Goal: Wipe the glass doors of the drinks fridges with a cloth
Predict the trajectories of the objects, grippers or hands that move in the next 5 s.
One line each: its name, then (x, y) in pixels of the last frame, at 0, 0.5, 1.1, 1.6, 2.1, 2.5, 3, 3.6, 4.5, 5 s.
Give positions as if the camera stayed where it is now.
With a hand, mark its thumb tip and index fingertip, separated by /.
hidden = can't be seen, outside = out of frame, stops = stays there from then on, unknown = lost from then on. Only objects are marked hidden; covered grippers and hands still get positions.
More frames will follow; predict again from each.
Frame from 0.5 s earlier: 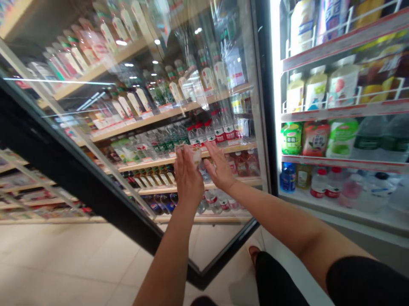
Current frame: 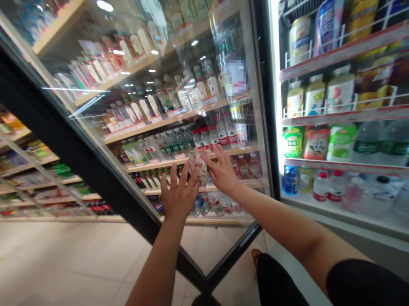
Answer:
small whitish cloth: (199, 167) (211, 168) (222, 167) (234, 158) (206, 172) (245, 152) (208, 164) (228, 157) (253, 149) (215, 139)
left hand: (197, 183)/(198, 168) (191, 184)/(184, 169) (192, 181)/(185, 165) stops
right hand: (211, 168)/(201, 155) (209, 182)/(206, 167) (217, 172)/(219, 158) (230, 161)/(230, 146) (207, 178)/(197, 166) (242, 155)/(244, 142) (208, 171)/(198, 158) unknown

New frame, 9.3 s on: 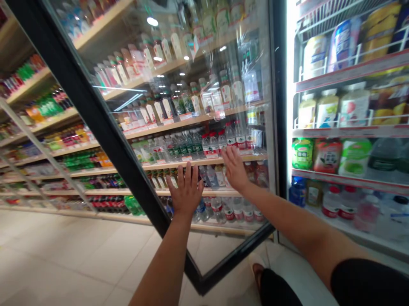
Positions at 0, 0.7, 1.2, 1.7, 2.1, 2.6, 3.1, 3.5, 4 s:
small whitish cloth: (231, 156) (261, 161) (217, 184) (250, 159) (223, 178) (255, 143) (227, 151) (220, 136) (194, 144)
left hand: (200, 181)/(197, 165) (201, 181)/(197, 166) (201, 181)/(197, 166) (200, 181)/(197, 166) (201, 181)/(198, 166) (201, 181)/(198, 166) (200, 183)/(194, 168) (197, 200)/(189, 187) (197, 201)/(190, 187)
right hand: (230, 168)/(222, 155) (257, 161)/(261, 147) (218, 191)/(204, 187) (245, 161)/(248, 146) (224, 184)/(212, 174) (250, 146)/(252, 131) (228, 161)/(216, 148) (221, 152)/(212, 135) (197, 163)/(182, 151)

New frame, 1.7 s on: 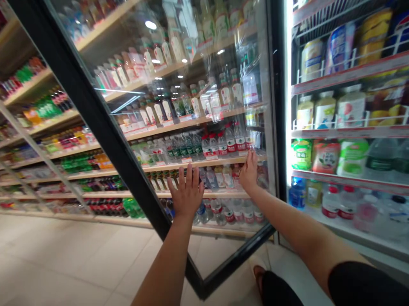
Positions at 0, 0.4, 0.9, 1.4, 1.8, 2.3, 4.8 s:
small whitish cloth: (250, 160) (223, 179) (254, 144) (227, 152) (220, 137) (194, 145) hidden
left hand: (201, 182)/(197, 167) (201, 182)/(198, 167) (201, 182)/(198, 167) (200, 184)/(195, 169) (197, 201)/(190, 189) stops
right hand: (245, 162)/(247, 147) (225, 185)/(212, 175) (250, 147)/(252, 132) (228, 162)/(216, 149) (221, 153)/(212, 136) (197, 164)/(182, 152) unknown

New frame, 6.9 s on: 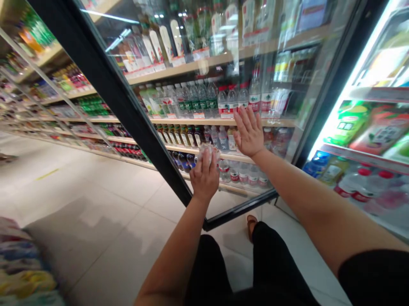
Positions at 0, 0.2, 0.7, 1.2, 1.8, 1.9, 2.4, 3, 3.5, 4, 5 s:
small whitish cloth: (208, 155) (177, 129) (177, 128) (182, 118) (196, 128) (214, 147) (198, 147) (197, 118) (187, 95) (189, 124) (167, 78)
left hand: (214, 162)/(213, 148) (197, 146)/(189, 128) (198, 146)/(186, 126) (200, 140)/(194, 116) (212, 145)/(210, 126) (218, 156)/(224, 140) (206, 153)/(206, 136) (207, 138)/(209, 116) (200, 121)/(201, 97) (203, 146)/(203, 126) (196, 111)/(187, 82)

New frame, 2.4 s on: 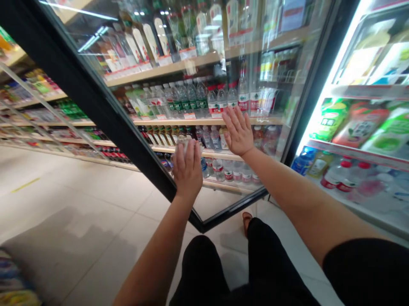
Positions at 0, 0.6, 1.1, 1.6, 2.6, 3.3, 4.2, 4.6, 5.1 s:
small whitish cloth: (187, 149) (184, 119) (171, 97) (176, 125) (148, 79) (213, 122) (205, 130) (203, 132) (230, 106)
left hand: (195, 154)/(195, 137) (195, 139)/(196, 116) (187, 122)/(187, 98) (191, 147)/(191, 127) (181, 112)/(170, 82) (209, 135)/(219, 116) (209, 144)/(214, 130) (205, 154)/(214, 144) (211, 146)/(213, 126)

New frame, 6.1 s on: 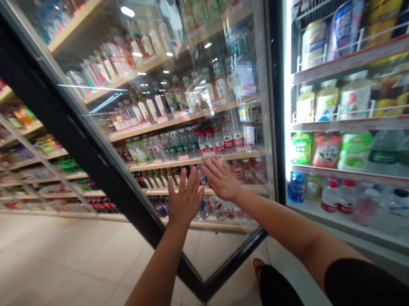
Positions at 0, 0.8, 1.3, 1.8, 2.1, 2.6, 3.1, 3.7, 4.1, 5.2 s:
small whitish cloth: (213, 165) (233, 157) (252, 152) (261, 143) (266, 138) (248, 132) (226, 153) (215, 182) (238, 163) (201, 201)
left hand: (204, 187)/(202, 172) (203, 187)/(201, 171) (202, 187)/(201, 172) (204, 187)/(201, 172) (204, 188)/(202, 172) (204, 188)/(201, 172) (203, 189)/(202, 173) (204, 190)/(199, 173) (204, 190)/(198, 173) (192, 211)/(183, 202)
right hand: (210, 177)/(202, 163) (230, 168)/(229, 153) (247, 158)/(250, 145) unknown

